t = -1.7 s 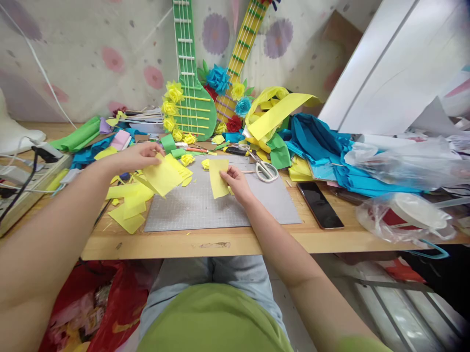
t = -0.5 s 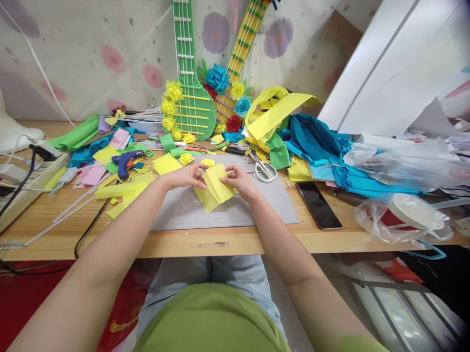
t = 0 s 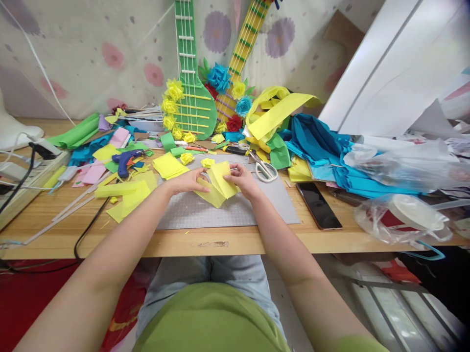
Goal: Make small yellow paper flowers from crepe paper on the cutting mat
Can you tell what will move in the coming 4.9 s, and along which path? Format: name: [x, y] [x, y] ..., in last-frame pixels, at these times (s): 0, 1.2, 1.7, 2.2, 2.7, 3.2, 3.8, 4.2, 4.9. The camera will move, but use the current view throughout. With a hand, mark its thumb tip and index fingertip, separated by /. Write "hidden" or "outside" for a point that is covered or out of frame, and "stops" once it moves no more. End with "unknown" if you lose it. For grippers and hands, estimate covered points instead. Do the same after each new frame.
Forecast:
yellow crepe paper sheet: [211, 195] [210, 176] [208, 176] [208, 177] [209, 179] [210, 178] [211, 178] [210, 175] [214, 168]
yellow crepe paper strip: [224, 180] [228, 176] [244, 164] [240, 169] stops
left hand: [211, 191]/[215, 174] [219, 173]/[215, 176] [205, 173]/[207, 171] [207, 174]/[207, 171] [209, 178]/[206, 173] [210, 178]/[208, 173] [201, 169]/[204, 171] [213, 176]/[212, 174] [217, 178]/[214, 178]
right hand: [224, 177]/[229, 170] [225, 173]/[227, 167] [245, 162]/[247, 158] [213, 177]/[215, 170] [212, 179]/[215, 174] [214, 177]/[219, 173] [214, 178]/[219, 173] [215, 175]/[219, 171] [218, 169]/[224, 167]

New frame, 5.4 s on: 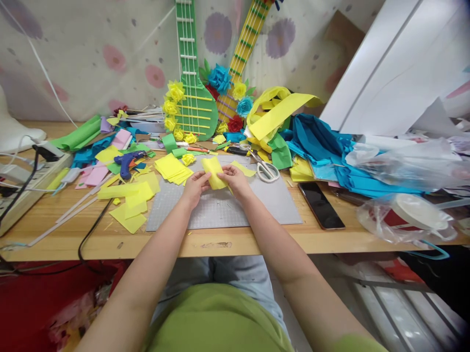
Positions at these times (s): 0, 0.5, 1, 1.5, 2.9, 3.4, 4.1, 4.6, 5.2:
yellow crepe paper sheet: [214, 174] [214, 173] [215, 174] [215, 177] [209, 173] [207, 174] [204, 178] [205, 173] [204, 171]
left hand: [212, 173]/[211, 173] [215, 175]/[216, 169] [215, 176]/[215, 170] [217, 177]/[219, 171] [211, 171]/[203, 166] [213, 175]/[205, 170] [192, 163]/[195, 166] [212, 172]/[214, 171] [210, 171]/[213, 170]
right hand: [217, 174]/[222, 170] [217, 173]/[219, 169] [217, 176]/[217, 169] [217, 178]/[217, 170] [213, 180]/[217, 175] [212, 183]/[215, 176] [211, 186]/[215, 179] [211, 182]/[218, 176] [206, 182]/[215, 175]

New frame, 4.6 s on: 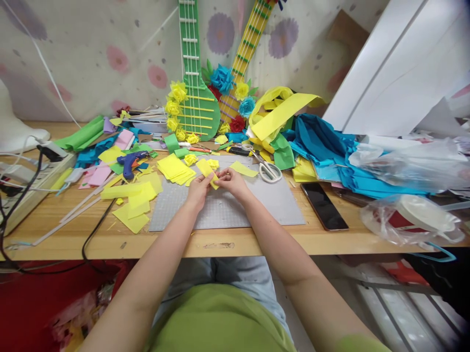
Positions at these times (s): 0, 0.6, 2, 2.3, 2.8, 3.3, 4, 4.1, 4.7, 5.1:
yellow crepe paper sheet: [207, 173] [206, 171] [210, 176] [209, 176] [190, 165] [196, 169] [203, 176] [203, 176] [203, 177] [199, 183]
white-handled scissors: [267, 170] [267, 170] hidden [264, 168] [263, 166] [243, 175] [230, 181] [230, 181] [229, 183] [252, 162]
left hand: [215, 173]/[216, 172] [213, 171]/[216, 170] [217, 183]/[217, 183] [215, 182]/[214, 182] [197, 172]/[196, 173] [203, 175]/[202, 176] [209, 183]/[208, 184] [209, 183]/[208, 185] [209, 186]/[207, 187] [208, 188]/[202, 189]

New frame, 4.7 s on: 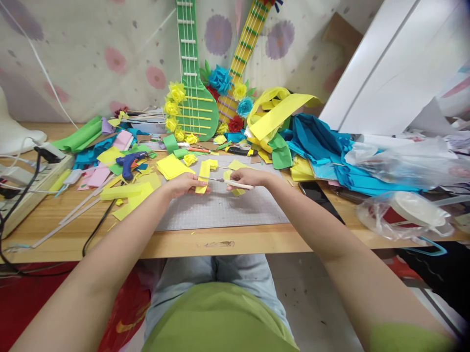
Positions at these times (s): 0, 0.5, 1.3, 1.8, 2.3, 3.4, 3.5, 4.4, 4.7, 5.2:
yellow crepe paper sheet: [203, 177] [199, 183] [203, 183] [204, 184] [202, 189] [198, 177] [197, 177] [208, 178] stops
white-handled scissors: [228, 183] [251, 161] [269, 168] stops
left hand: [209, 185]/[207, 186] [208, 188]/[202, 189] [207, 191]/[210, 192] [209, 192]/[209, 195] [209, 189]/[208, 190] [200, 176]/[199, 172] [200, 175]/[200, 173] [208, 181]/[208, 177] [205, 181]/[206, 177] [203, 180]/[205, 175]
right hand: [226, 190]/[236, 187] [246, 167]/[253, 168] [208, 170]/[208, 172] [205, 177]/[208, 169] [214, 169]/[219, 161] [215, 175]/[221, 168] [216, 175]/[221, 169] [210, 179]/[211, 168] [212, 179]/[211, 167] [213, 177]/[216, 172]

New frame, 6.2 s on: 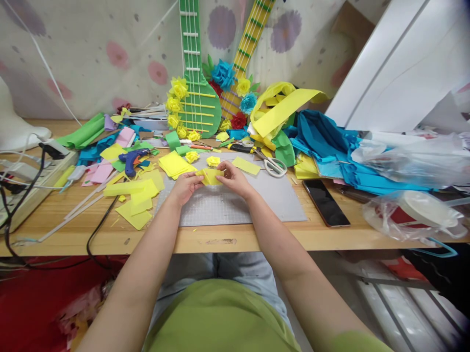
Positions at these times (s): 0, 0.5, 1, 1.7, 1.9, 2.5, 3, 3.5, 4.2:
right hand: [216, 177]/[218, 171] [216, 178]/[219, 175] [214, 178]/[223, 180] [218, 175]/[222, 167] [218, 174]/[220, 168] [219, 174]/[220, 169] [219, 173]/[219, 170] [216, 176]/[216, 167] [214, 175]/[220, 171]

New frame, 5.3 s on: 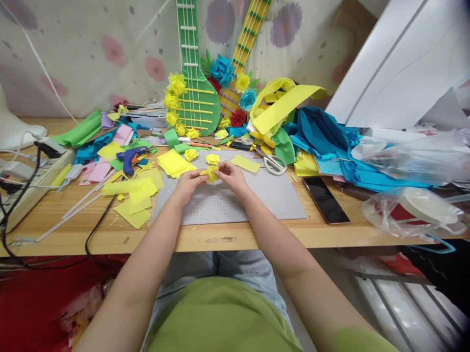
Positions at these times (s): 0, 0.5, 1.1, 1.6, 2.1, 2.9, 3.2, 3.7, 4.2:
left hand: [210, 177]/[211, 172] [211, 177]/[212, 173] [211, 176]/[211, 173] [208, 175]/[209, 171] [206, 173]/[207, 170] [207, 172]/[208, 172] [206, 168]/[209, 172] [209, 174]/[210, 173] [210, 177]/[212, 176]

